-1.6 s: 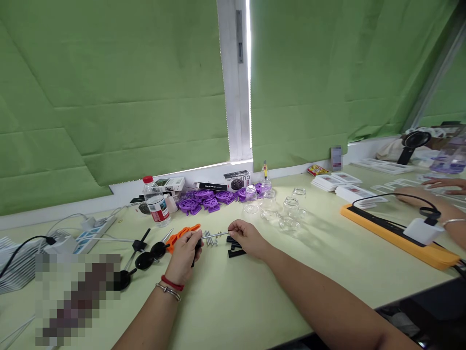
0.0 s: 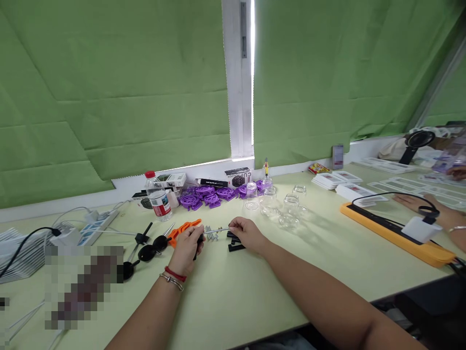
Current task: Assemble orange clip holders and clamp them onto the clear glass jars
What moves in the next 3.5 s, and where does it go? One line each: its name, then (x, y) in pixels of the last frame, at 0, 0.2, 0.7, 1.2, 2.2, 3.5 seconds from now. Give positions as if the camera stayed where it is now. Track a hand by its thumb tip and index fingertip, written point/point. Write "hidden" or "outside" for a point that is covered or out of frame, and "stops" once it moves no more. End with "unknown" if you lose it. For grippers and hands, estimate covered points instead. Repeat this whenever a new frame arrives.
black T-handle driver with metal shaft: (206, 233) (207, 234) (207, 234) (207, 234) (204, 239) (173, 274)
left hand: (205, 224)/(204, 233) (205, 224)/(204, 233) (205, 224)/(203, 232) (205, 224)/(204, 232) (205, 227)/(202, 239) (163, 244)/(164, 242)
right hand: (230, 228)/(230, 230) (230, 227)/(231, 231) (230, 228)/(230, 229) (230, 228)/(231, 232) (229, 231)/(231, 237) (196, 286)/(200, 282)

